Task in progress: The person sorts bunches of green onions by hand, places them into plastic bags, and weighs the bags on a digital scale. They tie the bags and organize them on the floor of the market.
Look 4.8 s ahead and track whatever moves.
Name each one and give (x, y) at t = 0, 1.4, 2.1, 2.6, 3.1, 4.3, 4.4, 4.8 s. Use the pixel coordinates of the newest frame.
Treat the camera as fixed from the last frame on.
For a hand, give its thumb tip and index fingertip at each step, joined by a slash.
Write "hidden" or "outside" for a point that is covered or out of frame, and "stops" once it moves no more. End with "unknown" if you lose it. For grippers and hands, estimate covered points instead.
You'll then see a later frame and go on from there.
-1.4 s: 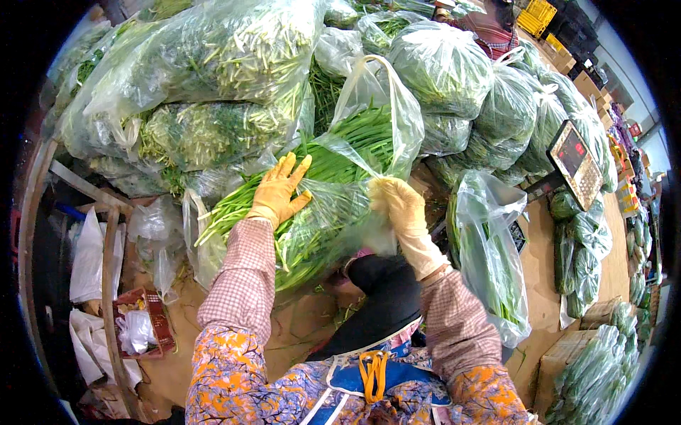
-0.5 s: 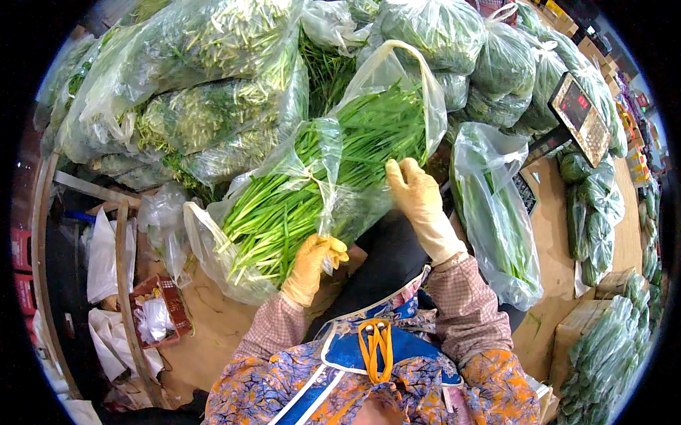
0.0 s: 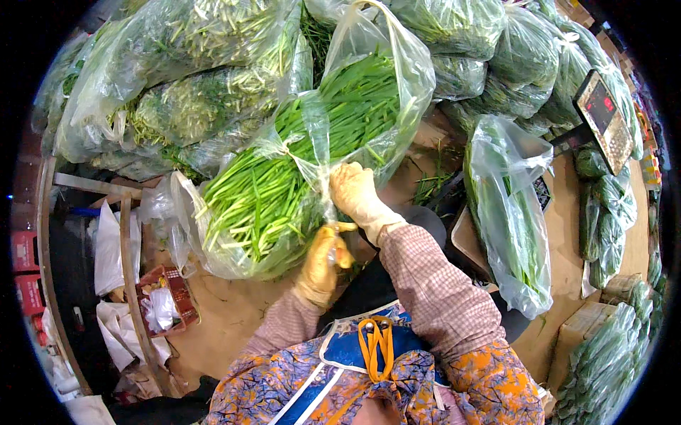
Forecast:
large clear bag of green onions: (306, 159) (310, 158) (307, 163) (328, 190) (326, 192) (375, 178) (372, 175) (360, 179)
strip of clear tape: (322, 175) (307, 189) (174, 171) (226, 147) hidden hidden hidden hidden
left hand: (334, 231)/(352, 228) (354, 239)/(343, 224) (121, 241)/(126, 236) (125, 204)/(132, 203) (140, 226)/(145, 209) (355, 217)/(333, 219) (349, 213)/(331, 215) (272, 166)/(275, 171)
right hand: (328, 187)/(338, 183) (318, 178)/(330, 172) (331, 191)/(346, 187) (375, 243)/(390, 235) (387, 215)/(392, 208) (350, 214)/(360, 206) (341, 200)/(355, 195) (364, 185)/(370, 184)

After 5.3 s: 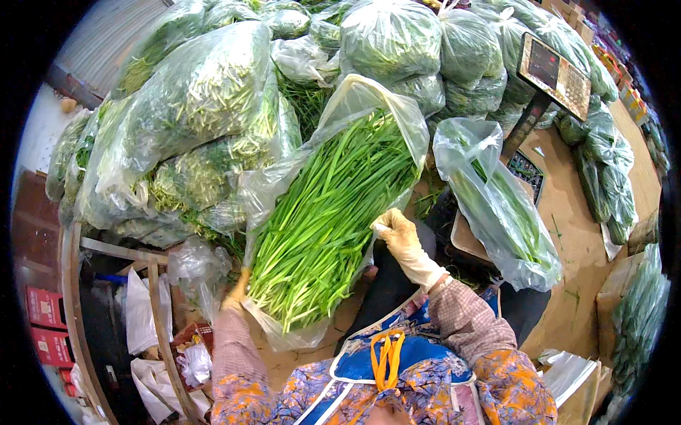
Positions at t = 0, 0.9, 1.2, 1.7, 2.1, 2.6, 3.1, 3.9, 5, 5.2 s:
large clear bag of green onions: (330, 212) (302, 211) (311, 214) (301, 237) stops
bunch of green onions: hidden hidden hidden (309, 214) (259, 161) (347, 226) (324, 217) (234, 199) (310, 246) (304, 250)
left hand: (238, 264)/(246, 268) (214, 280)/(200, 270) (255, 240)/(232, 229) (291, 283)/(256, 255) (230, 211)/(229, 206) (379, 321)/(367, 288) (307, 295)/(331, 285) (272, 295)/(296, 267) (348, 310)/(364, 290) (351, 319)/(368, 292)
right hand: (373, 225)/(382, 227) (402, 210)/(410, 212) (419, 232)/(424, 231) (429, 260)/(434, 260) (380, 300)/(364, 282) (356, 310)/(344, 294) (344, 341)/(349, 302) (383, 259)/(381, 257) (329, 300)/(337, 255) (344, 287)/(332, 265)

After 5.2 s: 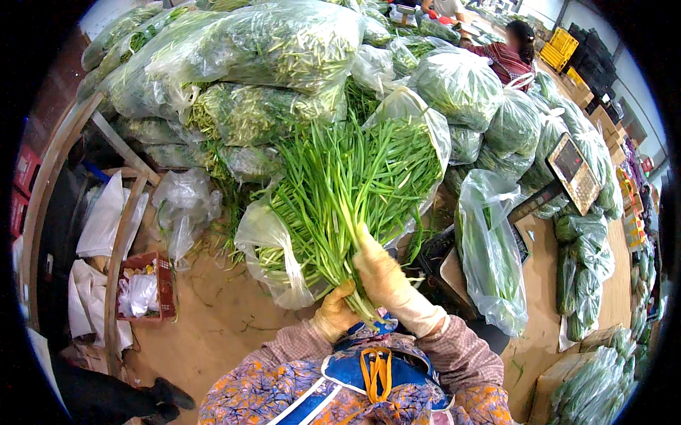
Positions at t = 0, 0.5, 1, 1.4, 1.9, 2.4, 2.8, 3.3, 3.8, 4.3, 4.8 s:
bunch of green onions: (338, 212) (352, 214) (353, 220) (350, 224) (348, 225) (345, 222) (345, 223) (348, 224) (355, 219) (345, 219) (353, 219)
left hand: (354, 291)/(373, 275) (347, 277)/(383, 267) (362, 299)/(383, 293) (362, 294)/(378, 288) (370, 292)/(381, 278) (364, 300)/(380, 286) (371, 302)/(385, 297) (373, 291)/(381, 285) (381, 295)/(378, 282) (385, 300)/(384, 290) (386, 302)/(386, 294)
right hand: (360, 260)/(358, 235) (390, 292)/(386, 278) (387, 255)/(387, 246) (388, 261)/(389, 246) (379, 269)/(377, 257) (384, 211)/(385, 215) (361, 203)/(377, 214) (406, 196)/(401, 199) (434, 280)/(428, 271) (328, 182)/(347, 175) (343, 163)/(352, 167)

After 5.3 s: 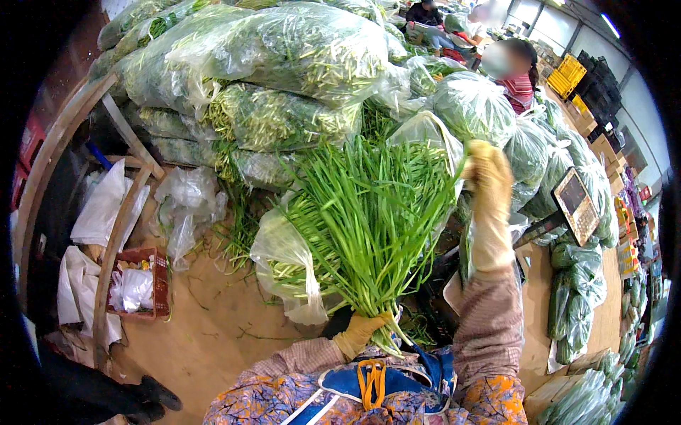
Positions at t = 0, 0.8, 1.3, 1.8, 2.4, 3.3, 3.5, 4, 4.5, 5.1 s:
narrow clear bag of green onions: (484, 278) (484, 278) (484, 278) (484, 278) (495, 287) (494, 269) (501, 279) (505, 284) (517, 307) (477, 267)
bunch of green onions: (367, 234) (368, 229) (424, 234) (455, 244) (469, 236) (478, 266) (485, 273) (487, 274) (493, 286) (493, 286)
small bag of dark greens: hidden hidden hidden hidden (471, 172) (471, 172) (471, 172) (471, 172) (471, 172) (494, 179)
left hand: (388, 318)/(389, 308) (414, 343)/(425, 329) (435, 303)/(448, 279) (456, 276)/(472, 243) (489, 227)/(482, 228) (507, 181)/(506, 188) (524, 188)/(520, 194) (500, 244)/(501, 230) (461, 253)/(462, 254) (457, 261)/(456, 261)
right hand: (478, 147)/(471, 153) (389, 327)/(418, 275) (441, 315)/(468, 261) (467, 289)/(511, 252) (488, 296)/(521, 263) (512, 318)/(510, 319) (506, 324)/(508, 327) (487, 287)/(498, 278) (455, 196)/(481, 171) (506, 163)/(512, 153)

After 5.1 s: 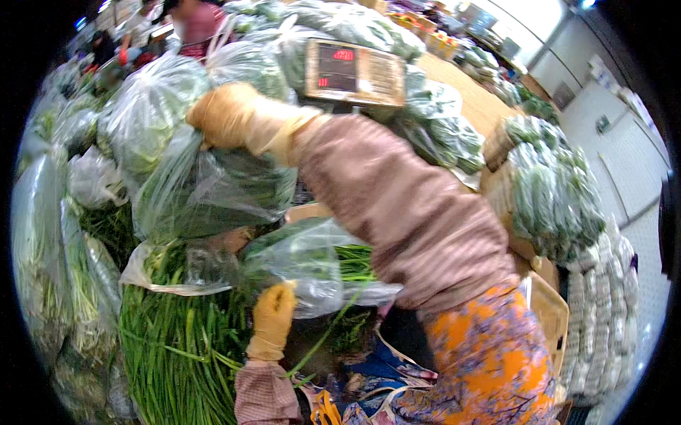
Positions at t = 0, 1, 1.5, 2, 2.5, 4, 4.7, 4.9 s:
large clear bag of green onions: (181, 335) (181, 335) (181, 335) (181, 335) (181, 335) (199, 391) (194, 387) (193, 380)
narrow clear bag of green onions: (314, 266) (335, 254) (355, 260) (391, 271) (344, 268) (358, 278) stops
bunch of green onions: (346, 262) (346, 262) (346, 262) (346, 262) (329, 262) (360, 322) stops
small bag of dark greens: (213, 191) (449, 301) (506, 253) stops
left hand: (289, 294)/(289, 290) (218, 285)/(221, 285) (234, 303)/(217, 287) (389, 326)/(392, 313) (277, 277)/(257, 249) outside outside outside
right hand: (207, 153)/(203, 129) (498, 264)/(499, 264) (520, 250)/(518, 250) (529, 263)/(525, 252) (368, 271)/(355, 247) (362, 327)/(347, 325) (301, 397)/(286, 401) (266, 339)/(250, 340)

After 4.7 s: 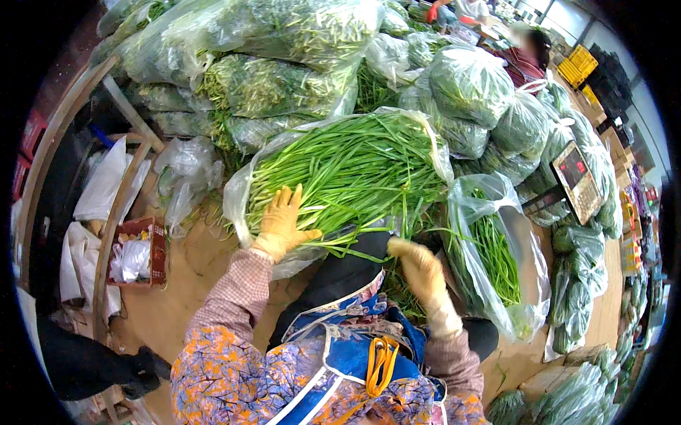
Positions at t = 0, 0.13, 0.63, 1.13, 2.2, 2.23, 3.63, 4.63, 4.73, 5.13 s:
narrow clear bag of green onions: (497, 255) (497, 255) (497, 255) (497, 255) (497, 255) (497, 255) (507, 264) (486, 256) (495, 265) (491, 262)
bunch of green onions: hidden hidden hidden (336, 192) (327, 179) (330, 179) (427, 186) (468, 251) stops
left hand: (315, 226)/(296, 183) (313, 224)/(294, 188) (308, 220)/(290, 184) (302, 228)/(282, 185) (295, 189)/(304, 201) (296, 191)/(307, 203) (476, 145)/(481, 158) (467, 195)/(464, 163) (476, 203)/(472, 172) (467, 219)/(477, 191)
right hand: (407, 254)/(398, 245) (426, 218)/(419, 209) (406, 197)/(402, 191) (430, 132)/(419, 138) (410, 171)/(393, 171) (402, 177)/(386, 177) (491, 245)/(496, 223) (475, 262)/(476, 265) (486, 225)/(483, 218) (500, 262)/(498, 273)

